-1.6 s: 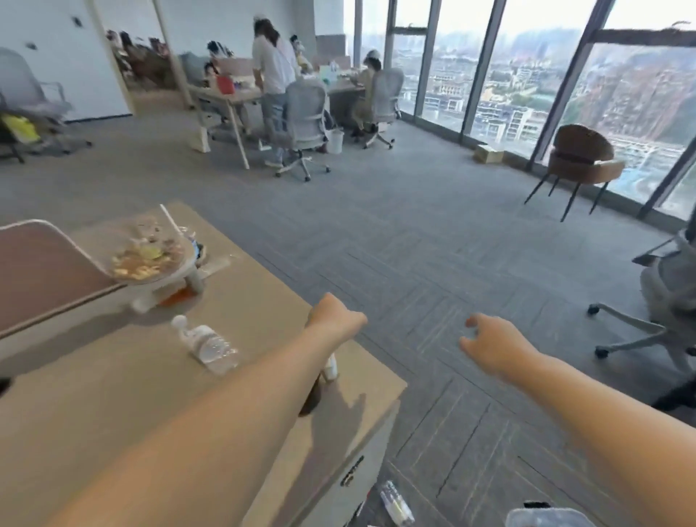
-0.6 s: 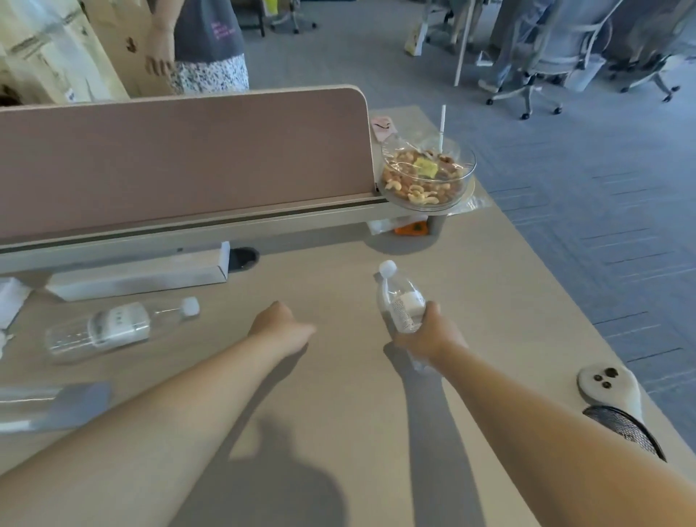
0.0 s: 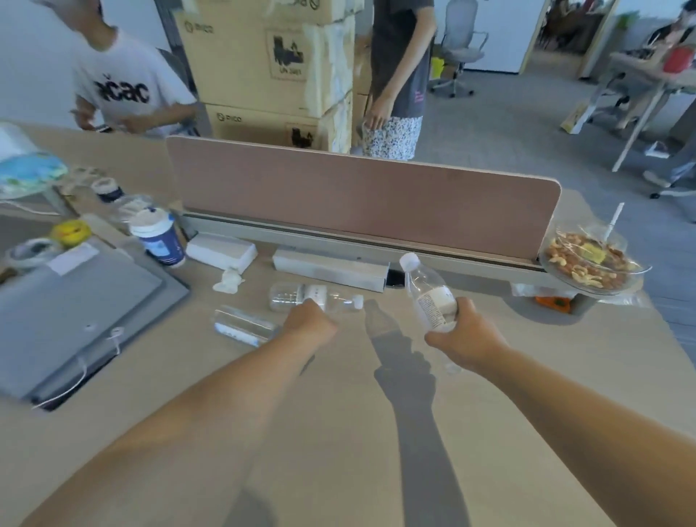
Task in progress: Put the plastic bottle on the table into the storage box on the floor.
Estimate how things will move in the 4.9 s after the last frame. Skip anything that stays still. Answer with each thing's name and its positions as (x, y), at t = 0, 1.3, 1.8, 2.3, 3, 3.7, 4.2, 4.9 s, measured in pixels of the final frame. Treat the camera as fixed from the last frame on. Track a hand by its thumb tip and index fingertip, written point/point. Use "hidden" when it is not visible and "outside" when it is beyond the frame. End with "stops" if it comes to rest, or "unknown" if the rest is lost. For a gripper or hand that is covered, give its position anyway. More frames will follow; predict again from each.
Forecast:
clear bottle with white cap and pale label: (434, 305) (482, 303) outside hidden hidden hidden hidden hidden
clear bottle with wide grey cap: (246, 327) (379, 307) outside hidden outside outside hidden hidden
left hand: (331, 322)/(318, 318) (364, 333)/(361, 311) outside unknown
right hand: (426, 335)/(444, 312) (471, 335)/(493, 302) unknown

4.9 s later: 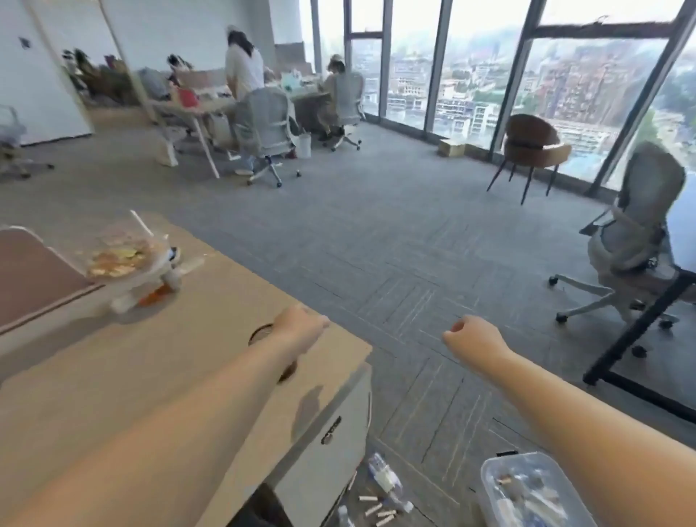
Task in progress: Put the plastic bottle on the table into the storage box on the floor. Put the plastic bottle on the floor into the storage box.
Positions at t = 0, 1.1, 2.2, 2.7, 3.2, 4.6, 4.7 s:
clear bottle with red and white label: hidden outside (525, 442) outside outside outside outside
left hand: (326, 319)/(322, 328) outside (324, 399)/(331, 382) (468, 491)/(464, 482) (474, 490)/(469, 486) outside outside
right hand: (449, 333)/(452, 337) outside (446, 489)/(497, 485) outside outside outside outside

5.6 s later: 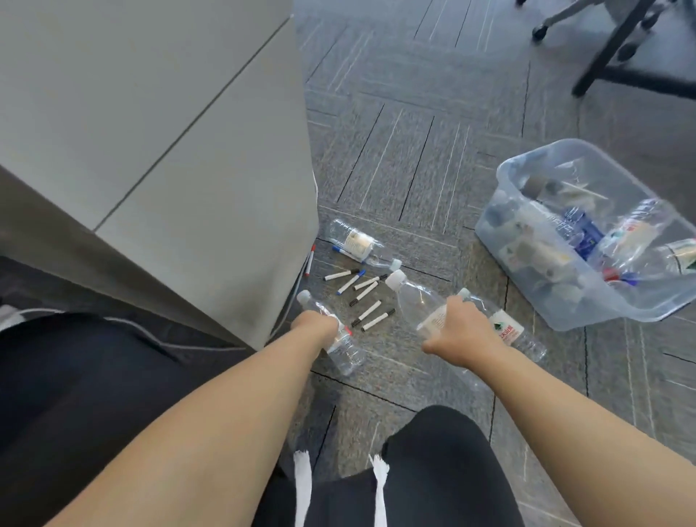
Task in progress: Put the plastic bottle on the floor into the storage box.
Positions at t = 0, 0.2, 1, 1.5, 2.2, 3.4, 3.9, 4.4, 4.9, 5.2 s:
clear water bottle with white cap: (435, 324) (430, 299) (458, 290) (595, 284) (654, 276) (393, 209) stops
clear water bottle with white cap: (332, 332) (332, 333) (341, 296) (437, 234) (574, 190) stops
clear water bottle with white cap and printed label: (505, 327) (505, 327) (505, 327) (505, 327) (505, 327) (505, 327) (475, 329) (455, 280) (474, 271) (520, 264)
left hand: (329, 324)/(318, 326) (335, 316)/(316, 324) (369, 286)/(337, 285) (491, 203)/(447, 215) (574, 155)/(524, 165) (468, 231)/(443, 236) (396, 237)/(379, 240) (366, 226)/(345, 236) (364, 247)/(353, 260) (391, 234)/(363, 250)
right hand: (420, 345)/(445, 313) (418, 314)/(436, 285) (445, 291)/(464, 271) (580, 272)/(604, 274) (664, 249)/outside (529, 322)/(532, 320) (474, 337)/(491, 318) (445, 280)/(456, 268) (454, 261)/(478, 247) (496, 246)/(527, 235)

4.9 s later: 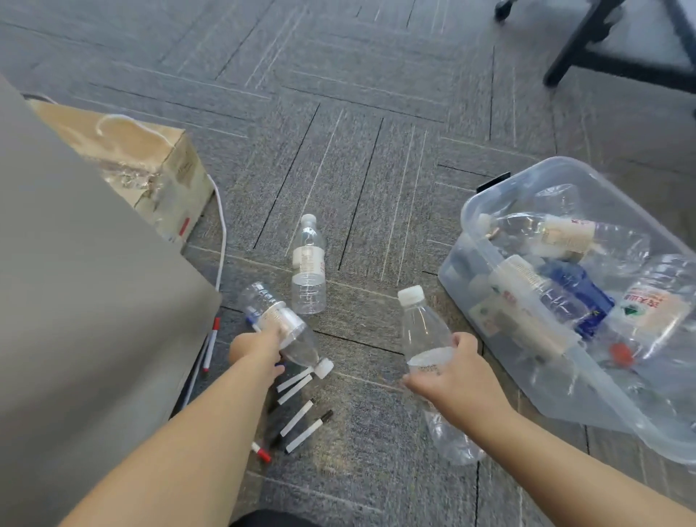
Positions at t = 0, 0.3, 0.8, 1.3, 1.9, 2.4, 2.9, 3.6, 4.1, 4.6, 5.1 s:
clear water bottle with white cap: (309, 265) (309, 265) (309, 265) (309, 265) (309, 265) (309, 265) (309, 265) (324, 255) (400, 193) (622, 205) (611, 215)
clear water bottle with white cap and printed label: (437, 373) (503, 366) (472, 366) (548, 249) (552, 257) (555, 263) stops
clear water bottle with green logo label: (283, 326) (295, 310) (289, 305) (383, 164) (661, 302) (662, 361) stops
left hand: (283, 328)/(271, 344) (317, 312)/(283, 330) (324, 325)/(302, 335) (406, 209)/(363, 202) (661, 344)/(640, 261) (684, 365)/(671, 285) (377, 279)/(354, 243) (288, 325)/(264, 281) (286, 328)/(260, 288) (346, 308)/(368, 293) (352, 301)/(358, 302)
right hand: (404, 377)/(440, 342) (467, 361)/(511, 327) (436, 369)/(469, 327) (533, 268)/(570, 225) outside outside (552, 297)/(545, 285) (332, 272)/(349, 255) (404, 221)/(421, 207) (671, 212)/(689, 191) (550, 217)/(542, 194)

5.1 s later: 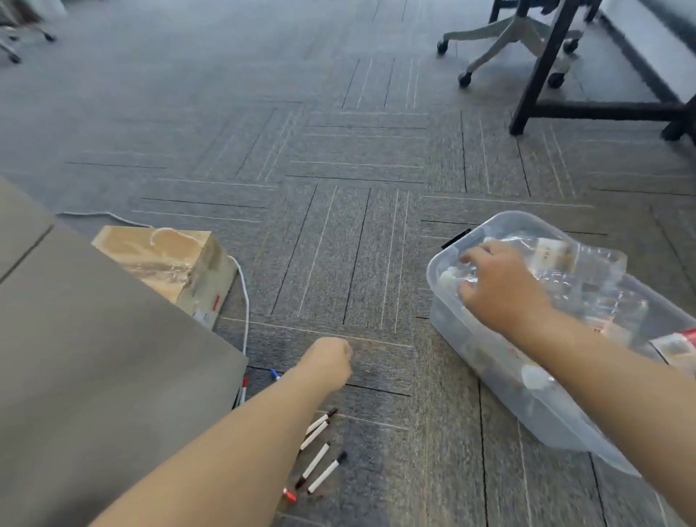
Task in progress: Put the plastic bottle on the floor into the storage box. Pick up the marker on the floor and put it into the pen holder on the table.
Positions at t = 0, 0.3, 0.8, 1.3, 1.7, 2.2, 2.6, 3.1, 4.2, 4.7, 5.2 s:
bunch of markers with red, blue and black caps: (284, 437) (284, 437) (284, 437) (278, 483) (260, 493) (266, 442) (284, 426) (275, 413) (266, 385) (279, 395) (279, 414)
bunch of markers with mostly black caps: (320, 456) (320, 456) (320, 456) (328, 471) (346, 481) (345, 468) (336, 461) (335, 429) (320, 455) (340, 457) (337, 411)
left hand: (340, 356)/(348, 355) (276, 415)/(285, 414) (241, 499)/(253, 490) (268, 498)/(274, 463) (272, 502)/(266, 505) (253, 452)/(260, 445) (282, 436)/(278, 427) (260, 427)/(266, 421) (247, 398)/(246, 388) (266, 407)/(266, 401) (270, 425)/(268, 424)
right hand: (469, 278)/(465, 259) (352, 409)/(351, 402) (324, 518)/(328, 507) (319, 490)/(323, 468) (329, 484)/(335, 483) (333, 460)/(327, 472) (322, 448)/(317, 465) (314, 422)/(317, 440) (297, 466)/(317, 459) (322, 453)/(322, 462) (311, 403)/(323, 417)

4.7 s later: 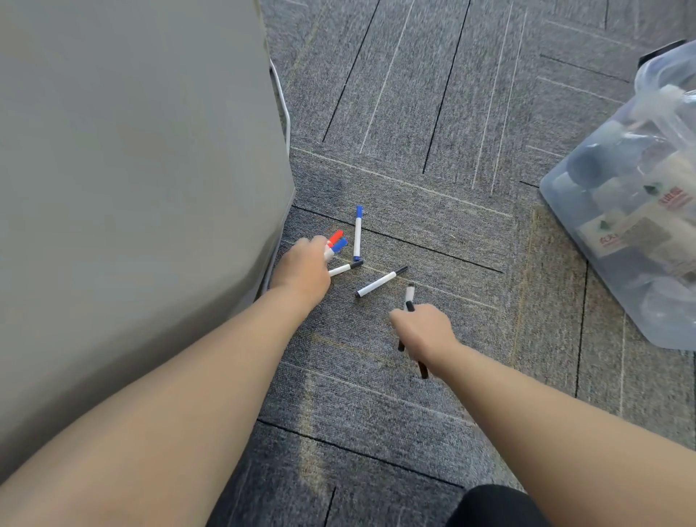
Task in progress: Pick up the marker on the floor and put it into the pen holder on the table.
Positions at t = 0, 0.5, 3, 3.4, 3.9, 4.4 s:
bunch of markers with red, blue and black caps: (329, 249) (330, 270) hidden hidden hidden hidden
bunch of markers with mostly black caps: (412, 327) (404, 278) hidden hidden hidden hidden
left hand: (322, 256)/(319, 250) (329, 278)/(325, 277) unknown
right hand: (399, 319)/(400, 329) (383, 261)/(395, 280) unknown

